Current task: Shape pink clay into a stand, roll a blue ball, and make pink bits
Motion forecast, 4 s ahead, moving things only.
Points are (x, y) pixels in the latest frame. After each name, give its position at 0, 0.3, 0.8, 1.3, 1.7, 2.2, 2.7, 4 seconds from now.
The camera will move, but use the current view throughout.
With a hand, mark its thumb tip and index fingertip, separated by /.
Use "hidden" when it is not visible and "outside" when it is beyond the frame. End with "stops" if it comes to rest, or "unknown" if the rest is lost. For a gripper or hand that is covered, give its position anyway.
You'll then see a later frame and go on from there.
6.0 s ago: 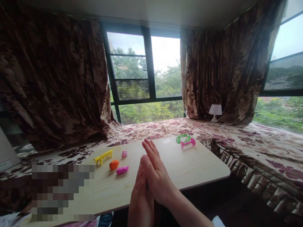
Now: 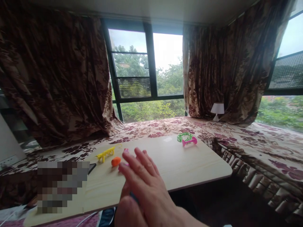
blue clay ball: (134, 198) (136, 188) (144, 179) (152, 169) (147, 173) (141, 176) hidden (150, 179)
left hand: (127, 175)/(138, 155) (116, 170)/(124, 153) (129, 172)/(140, 155) (141, 172)/(146, 156) (142, 173)/(145, 158) (136, 173)/(141, 158) (133, 171)/(140, 156) (144, 171)/(148, 154)
right hand: (123, 196)/(121, 163) (140, 189)/(135, 162) (146, 169)/(142, 146) (147, 158)/(147, 136) (141, 170)/(141, 146) (135, 177)/(135, 149) (125, 194)/(124, 163) (150, 163)/(149, 142)

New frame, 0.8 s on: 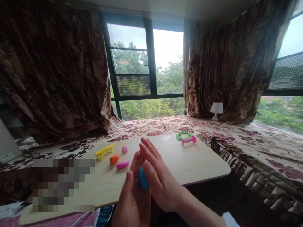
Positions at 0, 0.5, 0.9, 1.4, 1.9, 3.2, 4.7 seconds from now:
blue clay ball: (143, 178) (151, 168) (146, 172) (140, 176) hidden (149, 178) (146, 179)
left hand: (128, 171)/(139, 153) (140, 171)/(146, 154) (141, 172)/(144, 157) (135, 172)/(140, 156) (131, 170)/(139, 154) (143, 170)/(147, 153) (135, 170)/(141, 154)
right hand: (145, 168)/(141, 144) (147, 157)/(147, 134) (140, 170)/(141, 145) (133, 176)/(134, 148) (123, 194)/(123, 162) (149, 162)/(148, 140) (132, 178)/(133, 149)

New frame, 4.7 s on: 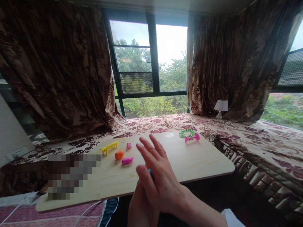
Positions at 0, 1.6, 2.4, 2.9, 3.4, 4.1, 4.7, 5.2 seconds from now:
blue clay ball: (151, 173) hidden (158, 172) (156, 174) (156, 175) (157, 176) (161, 177) (161, 175)
left hand: (140, 165)/(145, 150) (137, 162)/(147, 149) (152, 166)/(160, 166) (150, 167)/(158, 168) (150, 166)/(161, 168) (151, 169)/(161, 166) (153, 169)/(162, 167) (158, 171)/(166, 171)
right hand: (137, 171)/(137, 145) (129, 196)/(126, 163) (154, 186)/(153, 158) (155, 190)/(153, 161) (156, 190)/(153, 162) (156, 191)/(152, 164) (155, 192)/(153, 167) (159, 189)/(156, 164)

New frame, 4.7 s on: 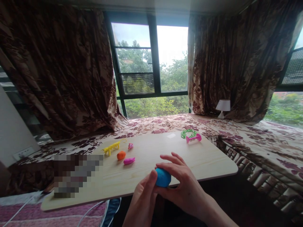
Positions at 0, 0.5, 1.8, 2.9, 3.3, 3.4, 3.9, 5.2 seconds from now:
blue clay ball: (163, 177) (163, 175) (157, 181) (163, 177) (162, 178) (161, 178) (161, 179) (163, 176)
left hand: (155, 169)/(164, 167) (160, 172)/(168, 172) (153, 171)/(165, 175) (161, 174)/(167, 172) (156, 172)/(165, 170) (156, 172)/(166, 171) (152, 168)/(165, 171) (158, 173)/(162, 168)
right hand: (158, 192)/(155, 168) (161, 190)/(158, 165) (159, 200)/(154, 168) (166, 178)/(159, 165) (161, 191)/(156, 167) (160, 194)/(156, 166) (163, 189)/(158, 166) (162, 188)/(159, 167)

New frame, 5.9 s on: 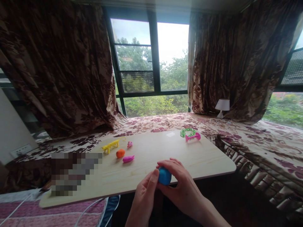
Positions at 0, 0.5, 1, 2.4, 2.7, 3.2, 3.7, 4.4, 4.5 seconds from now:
blue clay ball: (164, 176) (160, 178) (170, 162) hidden hidden hidden (168, 166) hidden hidden
left hand: (161, 172)/(165, 170) (152, 169)/(162, 169) (147, 167)/(148, 167) (148, 173)/(142, 160) stops
right hand: (161, 185)/(158, 165) (160, 189)/(156, 166) (173, 170)/(165, 156) (156, 157)/(159, 150) (161, 174)/(159, 166) (164, 166)/(164, 159) (163, 158)/(162, 155) (162, 161)/(161, 157) (165, 173)/(161, 166)

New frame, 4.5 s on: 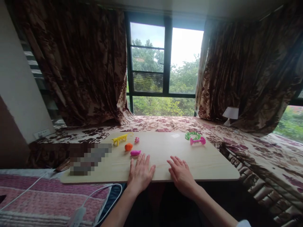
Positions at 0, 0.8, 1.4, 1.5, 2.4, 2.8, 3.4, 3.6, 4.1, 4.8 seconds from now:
blue clay ball: hidden hidden hidden hidden (169, 162) (172, 172) hidden hidden hidden hidden
right hand: (170, 169)/(166, 161) (159, 167)/(157, 160) (164, 169)/(161, 162) (160, 164)/(158, 158) (162, 152)/(163, 150) (172, 173)/(164, 170) (179, 165)/(169, 160) (163, 163)/(159, 161) (177, 159)/(175, 156) (178, 161)/(176, 156)

